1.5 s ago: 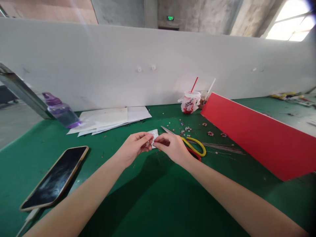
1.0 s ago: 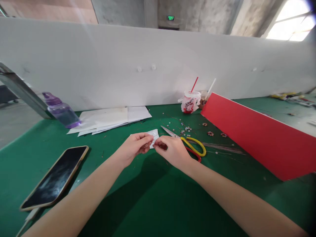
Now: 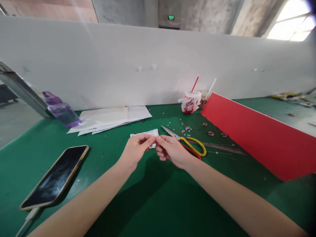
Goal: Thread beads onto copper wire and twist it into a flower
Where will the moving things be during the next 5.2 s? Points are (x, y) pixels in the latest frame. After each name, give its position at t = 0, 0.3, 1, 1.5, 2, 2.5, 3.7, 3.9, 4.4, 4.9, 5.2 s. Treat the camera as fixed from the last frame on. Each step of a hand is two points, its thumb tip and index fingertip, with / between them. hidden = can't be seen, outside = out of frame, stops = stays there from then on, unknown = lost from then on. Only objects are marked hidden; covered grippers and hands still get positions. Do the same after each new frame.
copper wire with beads: (156, 140) (157, 141) (156, 143) (157, 144) stops
left hand: (156, 138)/(157, 142) (156, 139)/(158, 141) (156, 140)/(158, 143) (156, 140)/(158, 143) (157, 140)/(160, 143) (157, 141)/(158, 144) (157, 143)/(158, 147) stops
right hand: (158, 137)/(157, 144) (159, 139)/(157, 147) (158, 142)/(158, 146) (158, 142)/(157, 146) (159, 143)/(158, 146) (160, 142)/(160, 146) stops

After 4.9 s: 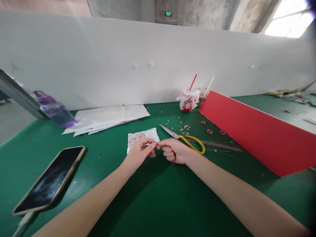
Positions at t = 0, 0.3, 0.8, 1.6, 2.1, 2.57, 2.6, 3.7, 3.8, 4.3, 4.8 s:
copper wire with beads: (157, 145) (157, 144) (153, 143) (152, 146) (152, 146) (150, 146) (150, 146) (154, 146) (154, 146) (157, 146) (153, 145)
left hand: (157, 143)/(158, 147) (156, 143)/(157, 145) (152, 141)/(154, 144) (150, 139)/(152, 142) (149, 137)/(151, 138) (147, 137)/(148, 138) (146, 136)/(147, 137) (154, 141)/(155, 145) (154, 142)/(156, 146) (157, 145)/(158, 151) (153, 141)/(154, 144)
right hand: (159, 143)/(161, 147) (158, 143)/(158, 147) (157, 142)/(156, 148) (158, 148)/(157, 151) (157, 146)/(154, 152) (156, 147)/(154, 151) (156, 147)/(153, 151) (156, 145)/(158, 153) (156, 146)/(157, 154) (160, 138)/(160, 150) (156, 145)/(155, 146)

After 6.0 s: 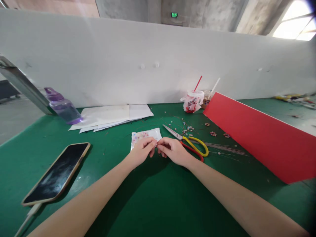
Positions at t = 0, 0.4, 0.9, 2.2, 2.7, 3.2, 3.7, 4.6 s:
left hand: (156, 142)/(155, 151) (157, 140)/(155, 150) (155, 140)/(155, 149) (151, 137)/(150, 145) (151, 137)/(149, 146) (157, 142)/(156, 150) (154, 139)/(158, 143) (158, 143)/(160, 145)
right hand: (159, 147)/(158, 150) (161, 146)/(160, 143) (161, 145)/(159, 144) (159, 151)/(154, 150) (157, 155)/(157, 153) (156, 150)/(156, 149) (162, 145)/(159, 143) (163, 145)/(161, 143)

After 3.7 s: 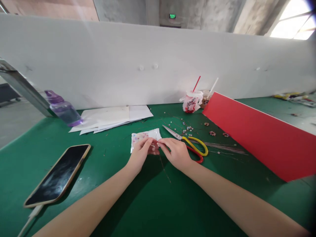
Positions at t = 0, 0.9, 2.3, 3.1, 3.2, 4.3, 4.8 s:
left hand: (153, 139)/(157, 143) (157, 144)/(160, 145) (156, 140)/(161, 147) (158, 144)/(158, 154) (158, 145)/(157, 155) (158, 145)/(155, 157) (155, 143)/(153, 154)
right hand: (162, 145)/(159, 143) (163, 146)/(161, 144) (164, 146)/(161, 144) (161, 146)/(160, 148) (161, 146)/(160, 148) (163, 150)/(163, 150) (161, 148)/(164, 150)

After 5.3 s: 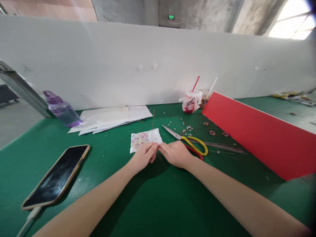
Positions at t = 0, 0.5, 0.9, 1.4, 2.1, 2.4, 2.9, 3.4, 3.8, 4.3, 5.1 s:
copper wire with beads: (157, 145) (157, 146) (156, 146) (152, 150) (140, 163) (139, 162) (139, 160) (142, 155) (150, 147) (148, 156) (136, 164)
left hand: (157, 144)/(153, 157) (157, 143)/(151, 154) (156, 142)/(151, 154) (152, 149)/(148, 164) (139, 161)/(132, 177) (137, 159)/(131, 175) (136, 156)/(132, 172) (140, 153)/(137, 168) (150, 145)/(147, 156) (143, 154)/(142, 170) (131, 160)/(124, 177)
right hand: (160, 150)/(162, 149) (161, 148)/(162, 148) (161, 147)/(163, 146) (161, 153)/(161, 152) (152, 165)/(150, 166) (152, 163)/(152, 163) (153, 160)/(154, 160) (154, 154)/(152, 154) (159, 149)/(158, 151) (156, 157)/(157, 157) (151, 163)/(147, 163)

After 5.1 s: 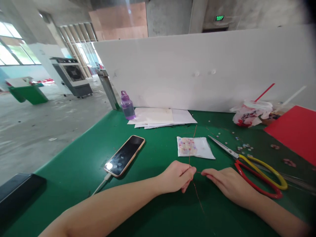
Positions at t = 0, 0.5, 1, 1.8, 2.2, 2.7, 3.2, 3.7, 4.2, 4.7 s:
copper wire with beads: (196, 172) (194, 170) (194, 165) (191, 164) (193, 166) (194, 164) (193, 164) (192, 164) (191, 162) (187, 158)
left hand: (196, 167)/(188, 182) (196, 165)/(188, 179) (195, 163)/(189, 177) (192, 163)/(187, 176) (196, 166)/(190, 178) (195, 164)/(189, 176) (194, 164)/(187, 175) (194, 164)/(187, 176) (176, 148)/(173, 161) (178, 148)/(179, 156)
right hand: (210, 176)/(202, 174) (213, 175)/(205, 175) (214, 170)/(206, 169) (215, 171)/(209, 173) (213, 174)/(206, 173) (219, 166)/(211, 169) (218, 166)/(213, 170) (217, 165)/(214, 169) (217, 165)/(214, 169) (219, 164)/(215, 167)

